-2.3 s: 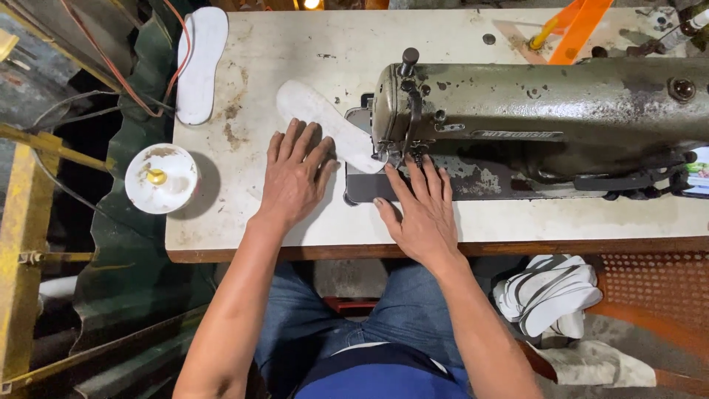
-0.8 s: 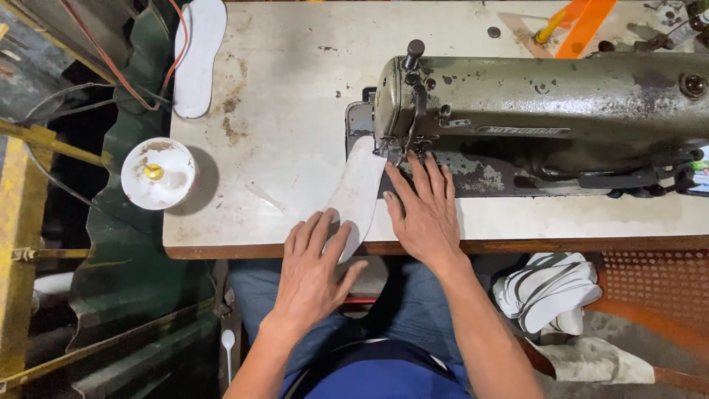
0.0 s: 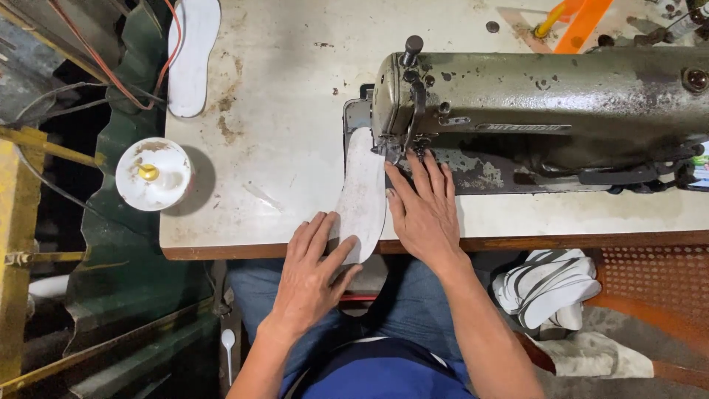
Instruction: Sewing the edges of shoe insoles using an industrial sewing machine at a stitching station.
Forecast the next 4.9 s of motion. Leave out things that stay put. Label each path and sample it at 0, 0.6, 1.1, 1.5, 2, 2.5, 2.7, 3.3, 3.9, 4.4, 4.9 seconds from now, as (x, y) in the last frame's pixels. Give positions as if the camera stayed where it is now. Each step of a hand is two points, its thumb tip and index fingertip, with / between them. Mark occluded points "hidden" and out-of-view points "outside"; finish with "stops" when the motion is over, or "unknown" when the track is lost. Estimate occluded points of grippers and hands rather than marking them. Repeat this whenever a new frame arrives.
white shoe insole: (362, 195) (362, 189) (362, 182) (362, 177) (361, 172) (361, 166) (362, 162) (361, 156) (360, 149) (359, 143) (357, 137)
left hand: (359, 265)/(353, 240) (359, 257)/(352, 232) (357, 251)/(351, 227) (359, 245)/(352, 223) (361, 240)/(353, 218) (360, 232)/(354, 211) (360, 229)/(354, 209) (361, 221)/(353, 201) (360, 213)/(352, 193) (361, 207)/(352, 187) (361, 200)/(348, 178)

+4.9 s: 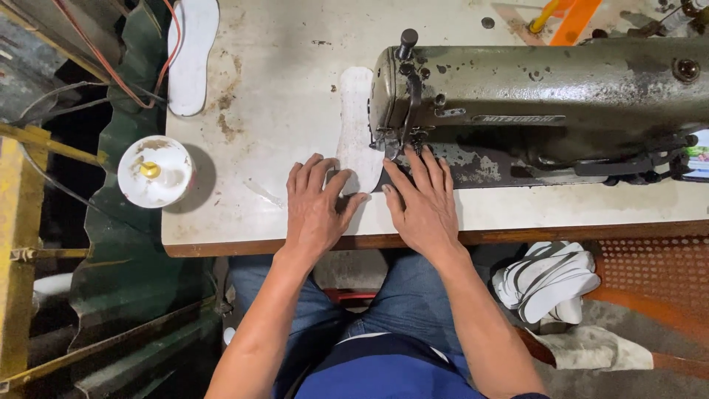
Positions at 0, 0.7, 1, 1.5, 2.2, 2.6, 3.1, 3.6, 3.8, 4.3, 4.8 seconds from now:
white shoe insole: (358, 133) (359, 123) (357, 122) (351, 115) (339, 114) (331, 124) (329, 148) (342, 171) (348, 184) (365, 199) (369, 196)
left hand: (363, 195)/(349, 173) (359, 181)/(350, 165) (338, 153)/(349, 134) (348, 139)/(354, 115) (349, 140)/(340, 115) (344, 146)/(331, 123) (339, 171)/(325, 148) (345, 207)/(333, 181) (352, 229)/(343, 203) (370, 266)/(369, 242) (365, 261)/(371, 243)
right hand: (386, 187)/(386, 163) (382, 190)/(387, 163) (383, 188)/(388, 162) (383, 186)/(391, 159) (385, 188)/(389, 162) (386, 188)/(391, 162) (388, 189)/(393, 162) (388, 190)/(393, 162) (389, 189)/(394, 162) (401, 190)/(396, 160) (402, 192)/(396, 162)

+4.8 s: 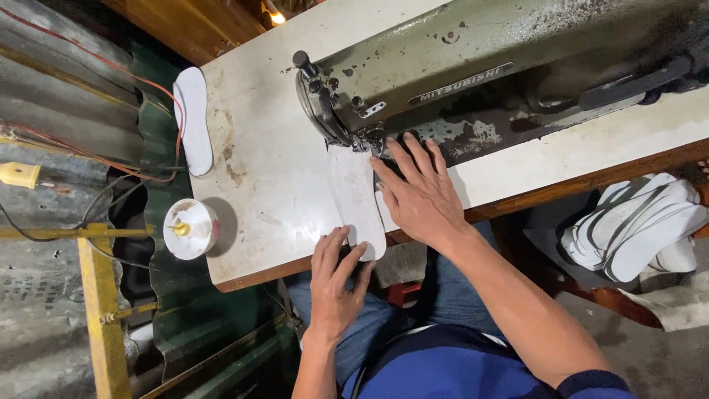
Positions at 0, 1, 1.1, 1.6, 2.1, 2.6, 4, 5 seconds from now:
white shoe insole: (356, 199) (354, 187) (354, 187) (369, 186) (361, 178) (354, 180) (327, 144) (322, 132)
white shoe insole: (657, 238) (657, 238) (657, 238) (657, 238) (657, 238) (642, 241) (507, 251) (370, 252)
left hand: (370, 262)/(366, 245) (371, 246)/(360, 224) (372, 244)/(360, 222) (376, 238)/(371, 216) (370, 226)/(366, 206) (363, 223)/(358, 201) (346, 203)/(339, 184) (346, 191)/(338, 169)
right hand: (386, 186)/(373, 160) (380, 185)/(376, 166) (383, 188)/(381, 169) (494, 257)/(508, 232) (614, 251)/(640, 256) (627, 258)/(637, 257) (534, 308)/(534, 316) (408, 279)/(414, 241)

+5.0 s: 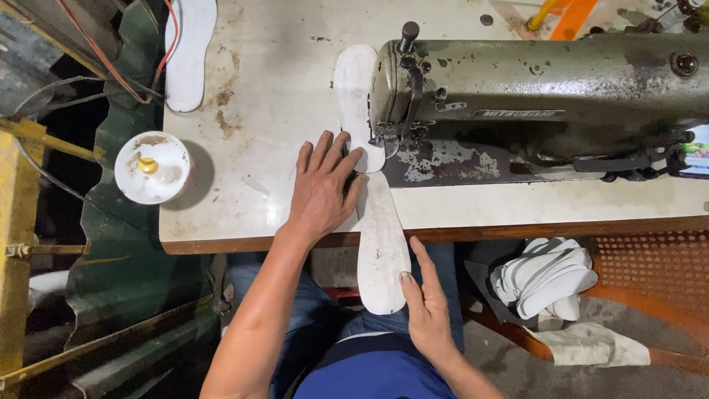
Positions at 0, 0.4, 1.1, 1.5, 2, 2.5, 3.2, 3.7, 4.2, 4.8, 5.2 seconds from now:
white shoe insole: (358, 109) (356, 104) (356, 96) (358, 87) (358, 78) (349, 65) (344, 56) (325, 62) (203, 48) stops
white shoe insole: (380, 242) (373, 233) (375, 224) (377, 213) (380, 203) (385, 186) (402, 161) (388, 162) (390, 163) (388, 149) (388, 153)
left hand: (362, 175)/(359, 152) (361, 168)/(360, 147) (366, 162)/(363, 139) (364, 155)/(364, 132) (362, 144)/(362, 123) (350, 127)/(350, 103) (350, 115)/(339, 98) (272, 103)/(274, 101) (194, 85)/(154, 57) (336, 154)/(346, 124) (358, 162)/(364, 137)
right hand: (406, 277)/(414, 242) (392, 277)/(400, 238) (394, 253)/(373, 236) (399, 243)/(375, 224) (398, 240)/(375, 218) (383, 264)/(377, 208) (372, 257)/(376, 190) (369, 246)/(373, 189) (370, 245)/(373, 189) (373, 229)/(379, 179) (373, 229)/(383, 175)

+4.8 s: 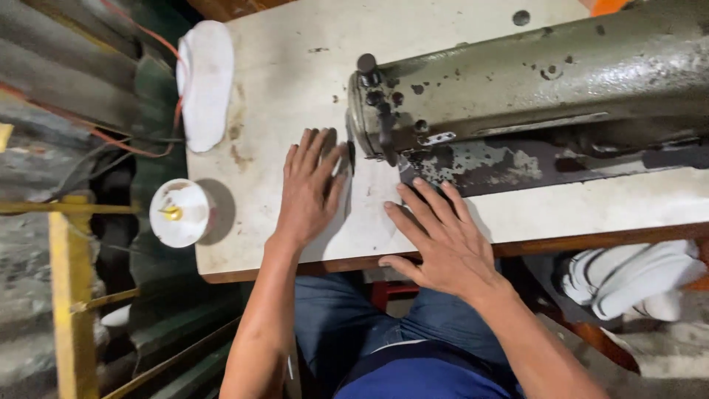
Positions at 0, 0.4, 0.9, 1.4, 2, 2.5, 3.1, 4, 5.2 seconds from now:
white shoe insole: (370, 188) (374, 190) (372, 182) (369, 168) (364, 148) (362, 139) (352, 131) (340, 138) (326, 159)
left hand: (341, 176)/(345, 144) (364, 182)/(368, 154) (361, 171)/(367, 141) (363, 155)/(364, 128) (361, 139)/(368, 111) (358, 143)/(372, 108) (354, 135)/(361, 103) (340, 137)/(334, 110) (314, 181)/(294, 156)
right hand: (380, 259)/(380, 206) (381, 258)/(385, 200) (378, 250)/(397, 192) (375, 234)/(394, 182) stops

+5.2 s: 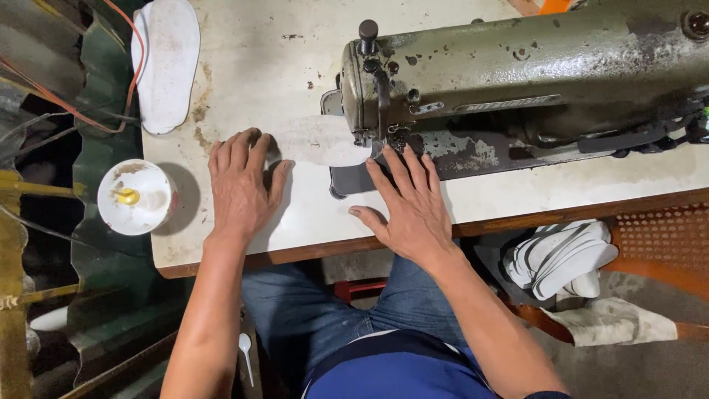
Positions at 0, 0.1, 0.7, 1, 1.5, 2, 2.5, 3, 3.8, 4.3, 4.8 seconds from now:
white shoe insole: (301, 142) (301, 143) (323, 184) (331, 189) (341, 194) (345, 189) (347, 181) (347, 172) (346, 157) (344, 151) (342, 144)
left hand: (289, 163)/(268, 138) (287, 166)/(268, 144) (313, 242)/(301, 221) (327, 258)/(312, 232) (352, 264)/(338, 238) (362, 261)/(353, 235) (369, 250)/(360, 227) (367, 240)/(358, 218) (372, 226)/(361, 205) (368, 218)/(361, 192) (363, 210)/(357, 180)

